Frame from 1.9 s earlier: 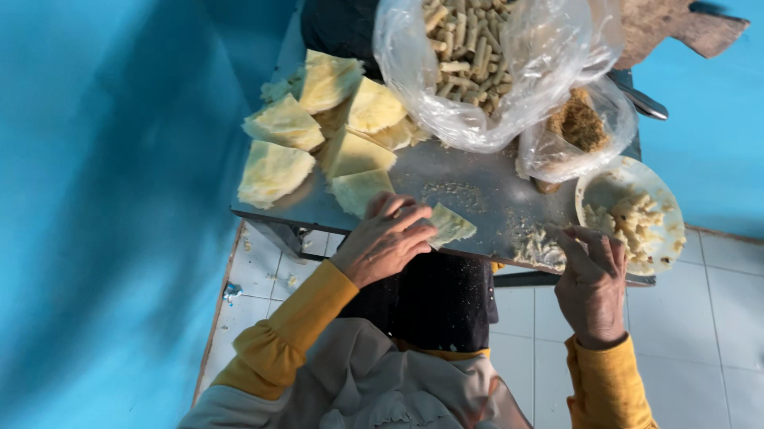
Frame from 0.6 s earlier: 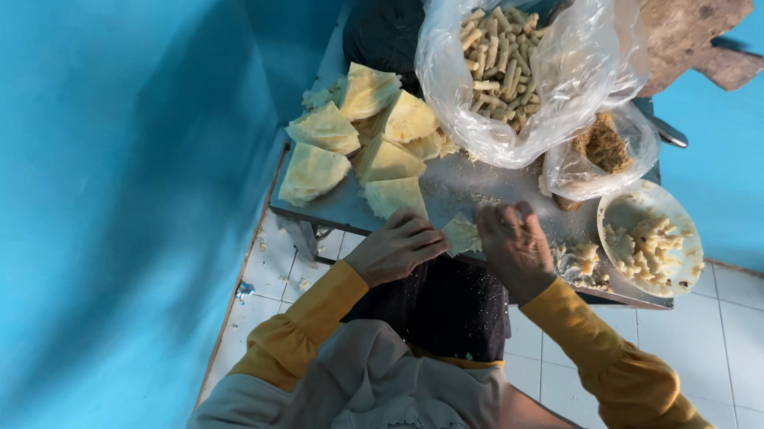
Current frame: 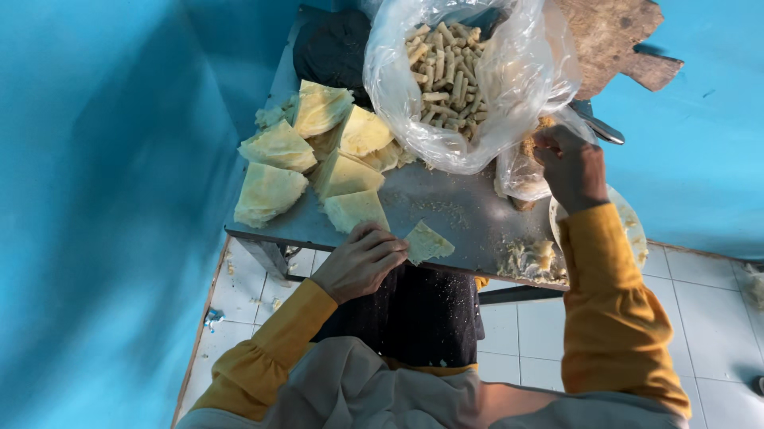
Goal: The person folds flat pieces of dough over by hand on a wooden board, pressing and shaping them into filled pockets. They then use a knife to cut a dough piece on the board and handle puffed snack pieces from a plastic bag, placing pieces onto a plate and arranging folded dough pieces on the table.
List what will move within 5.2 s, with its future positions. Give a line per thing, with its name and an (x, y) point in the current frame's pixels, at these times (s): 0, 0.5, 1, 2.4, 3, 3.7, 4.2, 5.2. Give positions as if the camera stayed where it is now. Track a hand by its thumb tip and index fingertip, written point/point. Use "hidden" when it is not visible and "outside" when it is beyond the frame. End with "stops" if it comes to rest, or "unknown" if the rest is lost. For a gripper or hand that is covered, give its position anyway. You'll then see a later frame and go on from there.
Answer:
thin triangular dough wrapper: (426, 243) (427, 244) (425, 239) (438, 237) (432, 228) stops
left hand: (396, 263)/(404, 255) (404, 260)/(393, 248) (409, 252)/(403, 246) (420, 259)/(424, 244) (425, 251)/(425, 245) (424, 247)/(426, 238) (417, 243)/(422, 231) (416, 241)/(418, 233)
right hand: (542, 150)/(538, 136) (527, 156)/(541, 141) (446, 248)/(434, 236) (464, 235)/(457, 196) (444, 240)/(439, 211) (441, 236)/(434, 202) (436, 237)/(428, 194) (442, 238)/(433, 196)

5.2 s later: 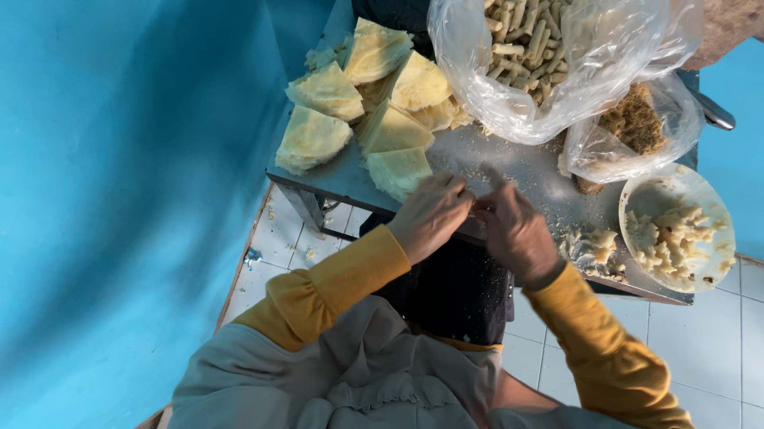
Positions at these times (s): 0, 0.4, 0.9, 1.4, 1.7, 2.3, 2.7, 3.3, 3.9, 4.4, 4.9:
thin triangular dough wrapper: hidden hidden hidden hidden (413, 172) (413, 168) (544, 120) (470, 202) (482, 204) (472, 201) (473, 213)
left hand: (457, 212)/(460, 204) (453, 233)/(455, 216) (462, 225)/(446, 199) (396, 180)/(398, 153) (397, 170)/(395, 144) (403, 185)/(415, 167) (404, 192)/(417, 174) (449, 233)/(466, 215) (455, 240)/(466, 220) (457, 228)/(462, 211) (443, 232)/(456, 218)
right hand: (485, 213)/(484, 166) (482, 218)/(486, 179) (490, 225)/(480, 170) (567, 74)/(586, 17) (428, 181)/(438, 137) (441, 167)/(452, 124) (544, 151)/(566, 119) (489, 209)/(495, 172) (518, 175)/(541, 130) (483, 221)/(493, 190) (603, 283)/(590, 241)

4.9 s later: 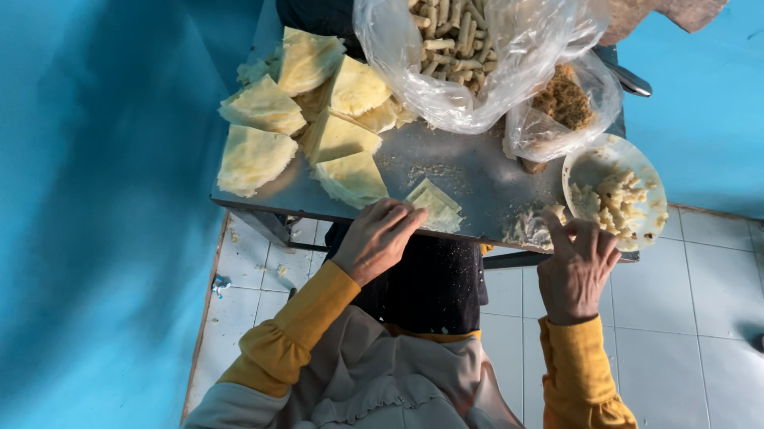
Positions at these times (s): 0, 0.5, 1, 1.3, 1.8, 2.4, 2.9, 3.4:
left hand: (408, 228)/(419, 213) (419, 224)/(419, 215) stops
right hand: (563, 253)/(546, 216) (533, 218)/(500, 207) (461, 222)/(428, 185) (470, 188)/(446, 167) (570, 120)/(556, 105) (545, 116)/(565, 94) (451, 226)/(448, 209) (462, 223)/(456, 210)

